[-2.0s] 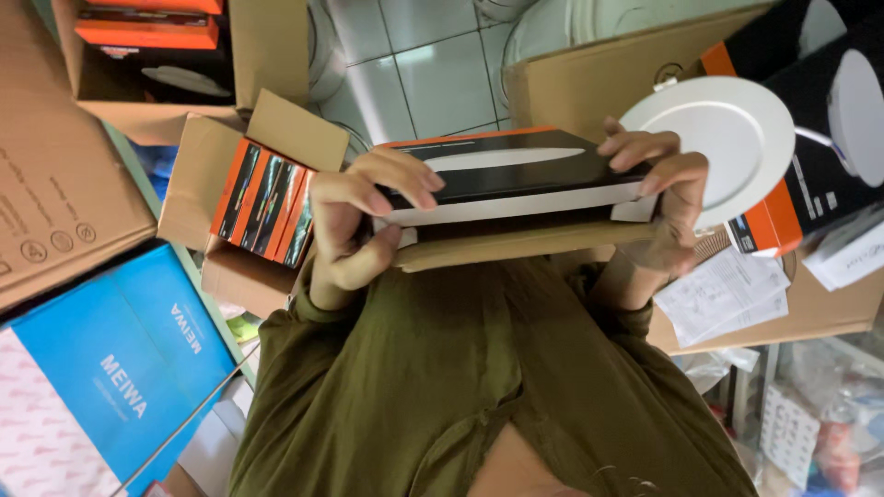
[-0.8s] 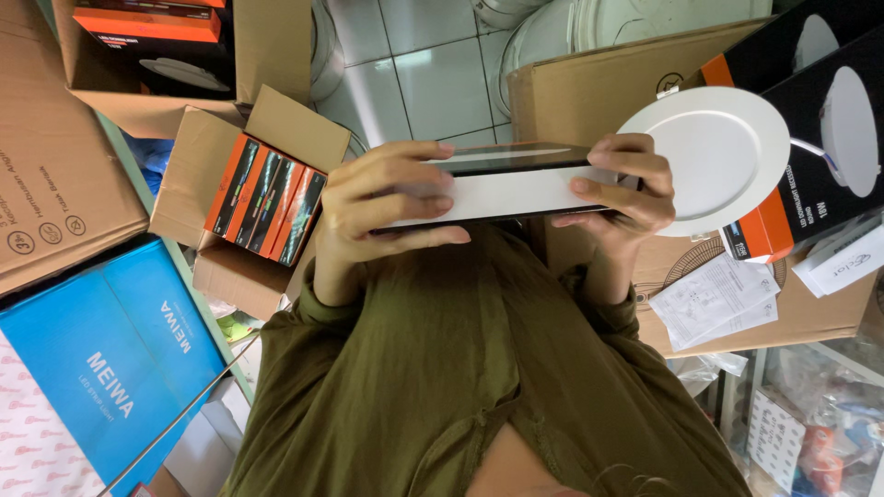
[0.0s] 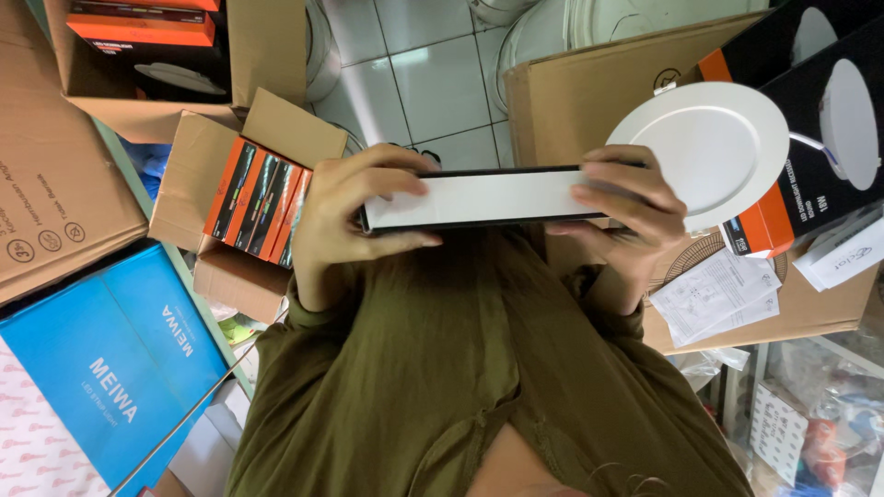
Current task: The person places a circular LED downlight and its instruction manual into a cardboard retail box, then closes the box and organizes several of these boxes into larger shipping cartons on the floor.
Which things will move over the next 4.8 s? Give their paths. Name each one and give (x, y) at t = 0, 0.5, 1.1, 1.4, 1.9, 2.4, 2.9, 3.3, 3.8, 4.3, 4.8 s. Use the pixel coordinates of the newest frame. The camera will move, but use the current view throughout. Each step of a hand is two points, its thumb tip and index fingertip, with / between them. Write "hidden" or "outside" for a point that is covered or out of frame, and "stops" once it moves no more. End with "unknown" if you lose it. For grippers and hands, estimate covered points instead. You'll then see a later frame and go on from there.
black and orange retail box: (490, 196) (494, 190) (498, 179) (500, 177) (484, 169) (454, 115) (433, 79) (522, 157) (507, 133) (482, 128) (483, 137)
left hand: (436, 236)/(418, 173) (443, 227)/(434, 186) (447, 232)/(429, 193) (445, 229)/(414, 172) (427, 235)/(426, 202) (381, 239)/(372, 159) (379, 167)/(337, 88) (422, 181)/(410, 120) (387, 159)/(407, 116) (315, 124)/(303, 92) (352, 196)/(343, 66)
right hand: (547, 232)/(578, 190) (543, 219)/(574, 172) (555, 213)/(588, 182) (545, 210)/(631, 141) (539, 216)/(576, 163) (560, 163)/(550, 142) (530, 195)/(541, 169) (661, 162)/(646, 108) (683, 174)/(656, 117) (649, 131)/(673, 78) (635, 135)/(647, 115)

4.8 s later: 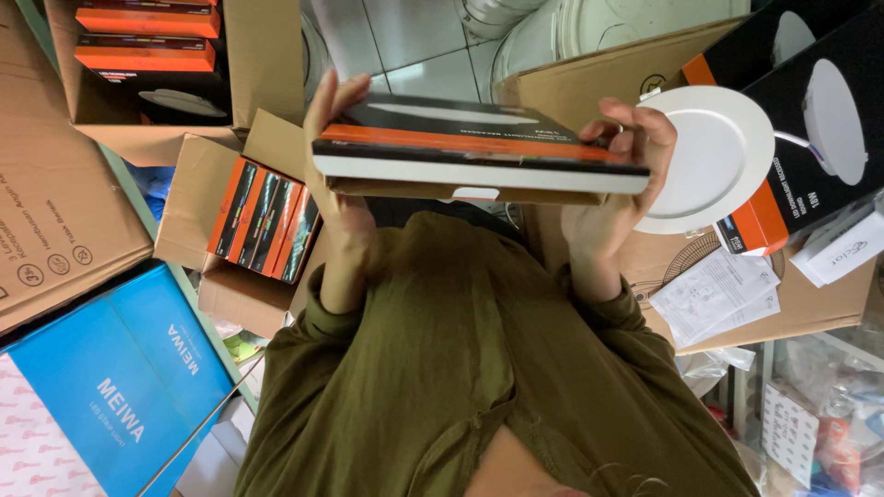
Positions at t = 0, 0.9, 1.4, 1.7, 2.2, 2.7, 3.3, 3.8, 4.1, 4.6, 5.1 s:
black and orange retail box: (472, 149) (464, 160) (431, 160) (434, 166) (440, 179) (441, 187) (515, 177) (519, 151) (499, 160) stops
white round LED downlight: (689, 159) (689, 159) (689, 159) (689, 159) (689, 159) (689, 159) (708, 153) (777, 132) (678, 184) (544, 185) (528, 179)
left hand: (347, 211)/(335, 88) (450, 234)/(371, 172) (464, 254)/(393, 195) (457, 253)/(380, 189) (440, 228)/(364, 170) (436, 238)/(360, 173) (470, 213)/(428, 115) (474, 201)/(426, 103) (478, 212)/(435, 117) (488, 205)/(433, 125) (491, 208)/(443, 138)
right hand: (620, 142)/(630, 122) (502, 181)/(553, 100) (506, 197)/(529, 101) (510, 192)/(513, 130) (498, 197)/(507, 159) (493, 220)/(506, 156) (699, 114)/(751, 68) (825, 165)/outside (755, 221)/(807, 215) (564, 224)/(596, 209) (508, 207)/(494, 176)

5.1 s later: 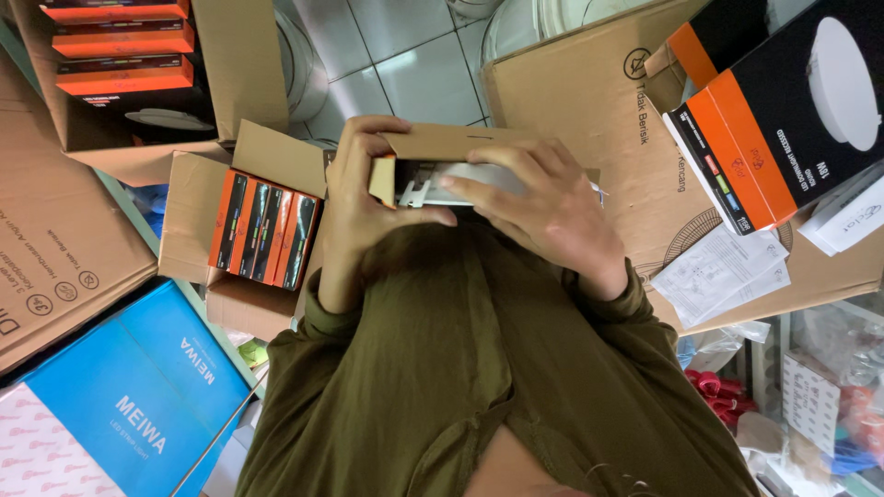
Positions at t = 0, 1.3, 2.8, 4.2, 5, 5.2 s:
black and orange retail box: (456, 163) (424, 185) (451, 177) (494, 143) (632, 227) (639, 227)
white round LED downlight: (472, 185) (421, 205) (444, 204) (473, 153) (632, 234) (652, 248)
left hand: (455, 213)/(396, 151) (408, 259)/(316, 188) (443, 249)/(363, 183) (424, 202)/(380, 85) (576, 212)/(566, 149) (590, 200)/(573, 141)
right hand: (473, 210)/(448, 184) (538, 198)/(551, 182) (528, 205)/(528, 195) (485, 209)/(505, 192) (584, 271)/(606, 292) (613, 349)/(639, 352)

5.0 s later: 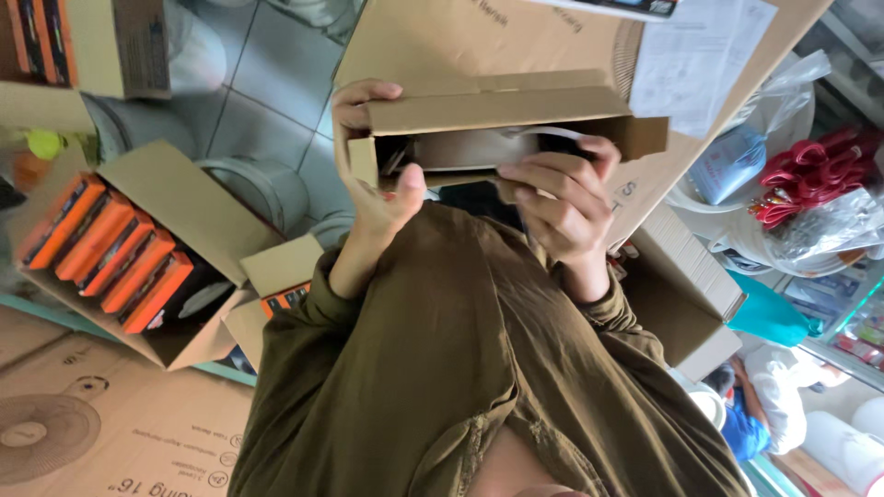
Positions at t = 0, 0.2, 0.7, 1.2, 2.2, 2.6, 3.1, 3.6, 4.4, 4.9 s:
black and orange retail box: (490, 131) (502, 123) (488, 103) (492, 93) (482, 91) (483, 92) (485, 92) (493, 85) (488, 90) (487, 76)
white round LED downlight: (472, 149) (495, 145) (494, 124) (485, 125) (477, 120) (478, 120) (481, 117) (485, 113) (479, 117) (474, 101)
white instruction sheet: (684, 58) (684, 58) (684, 58) (680, 73) (671, 68) (667, 78) (643, 96) (645, 92) (653, 99) (786, 151)
left hand: (418, 172)/(384, 124) (415, 155)/(383, 113) (388, 146)/(370, 87) (385, 139)/(383, 77) (370, 129)/(370, 68) (372, 130)/(379, 68) (369, 128)/(380, 66) (385, 123)/(390, 70) (377, 129)/(385, 72) (380, 118)/(382, 67)
right hand: (499, 196)/(520, 201) (586, 235)/(601, 223) (608, 130)/(683, 75) (636, 106)/(685, 60) (620, 124)/(672, 73) (624, 121)/(736, 62) (685, 110)/(724, 88) (631, 113)/(685, 81) (692, 106)/(709, 82) outside

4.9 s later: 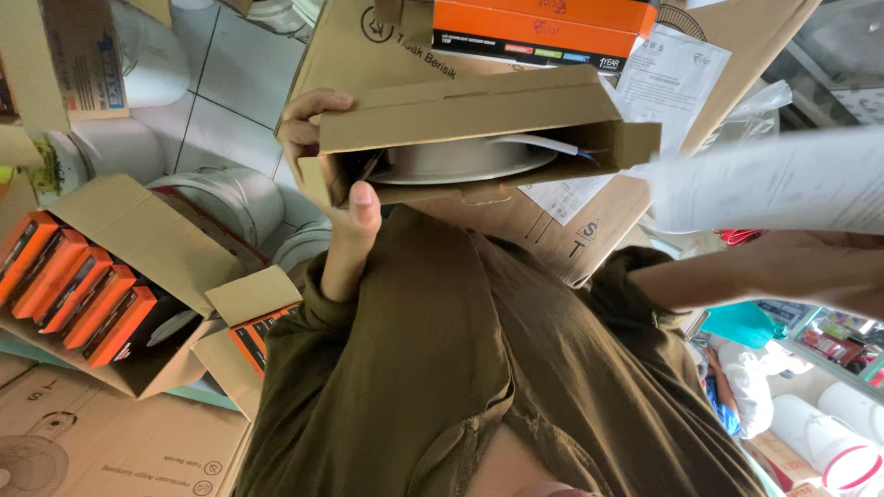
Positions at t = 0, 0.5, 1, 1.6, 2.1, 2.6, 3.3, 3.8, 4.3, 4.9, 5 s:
black and orange retail box: (470, 138) (415, 150) (412, 146) (435, 144) (445, 144) (458, 147) (466, 141) (463, 167) (457, 171) (459, 151) (458, 151)
white round LED downlight: (459, 162) (414, 169) (419, 168) (399, 165) (441, 161) (447, 169) (451, 169) (446, 177) hidden hidden hidden
white instruction sheet: (767, 179) (631, 93) (618, 88) (561, 135) (487, 175) hidden hidden hidden hidden hidden hidden
left hand: (366, 188)/(366, 130) (361, 184)/(336, 141) (359, 180)/(337, 142) (360, 180)/(339, 139) (361, 179)/(343, 138) (361, 189)/(345, 136) (326, 185)/(325, 148) (344, 183)/(348, 148) (336, 233)/(352, 185) (350, 182)/(345, 162) (347, 187)/(350, 170)
right hand: outside/(879, 211) (826, 124)/(860, 104) (822, 128)/(882, 108) (759, 125)/(769, 106) (563, 156)/(567, 144) (698, 155)/(650, 108) (590, 153)/(635, 48) (596, 148)/(637, 112) (597, 185)/(595, 162) (563, 163)/(596, 140) (561, 162)/(593, 146)

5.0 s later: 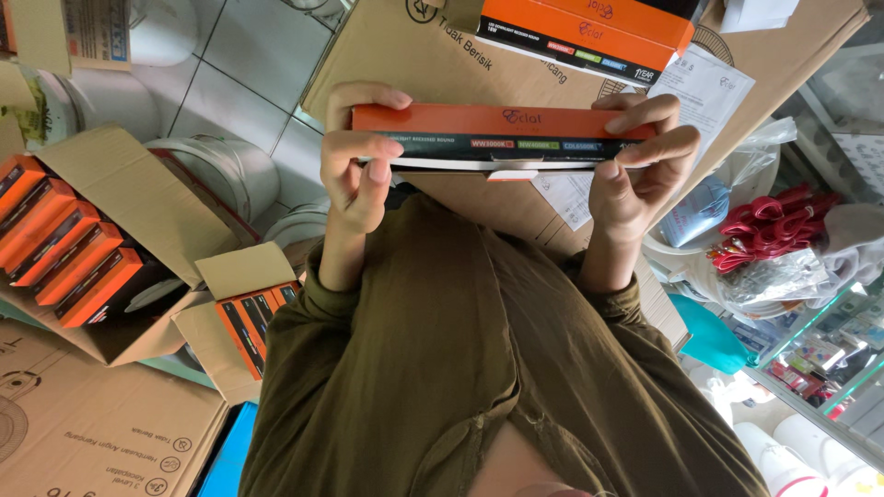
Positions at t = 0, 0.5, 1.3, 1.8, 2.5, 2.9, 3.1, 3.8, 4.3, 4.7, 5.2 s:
black and orange retail box: (503, 138) (497, 149) (500, 139) (501, 131) (496, 150) (499, 153) (498, 151) (501, 173) (347, 258) (180, 326) outside
left hand: (386, 159)/(389, 142) (390, 203)/(389, 154) (416, 163)/(390, 151) (414, 156)/(388, 148) (417, 177)/(391, 164) (422, 184)/(395, 170) (420, 179)/(395, 167) (422, 226)/(408, 171) (276, 320)/(273, 274) (175, 365)/(136, 348) (18, 333)/outside
right hand: (601, 163)/(632, 152) (580, 203)/(617, 166) (507, 173)/(528, 160) (510, 181)/(519, 172) (516, 181)/(559, 118) (523, 169)/(548, 118) (521, 169)/(546, 118) (582, 185)/(625, 88) (412, 253)/(417, 182) (220, 301)/(159, 286) outside

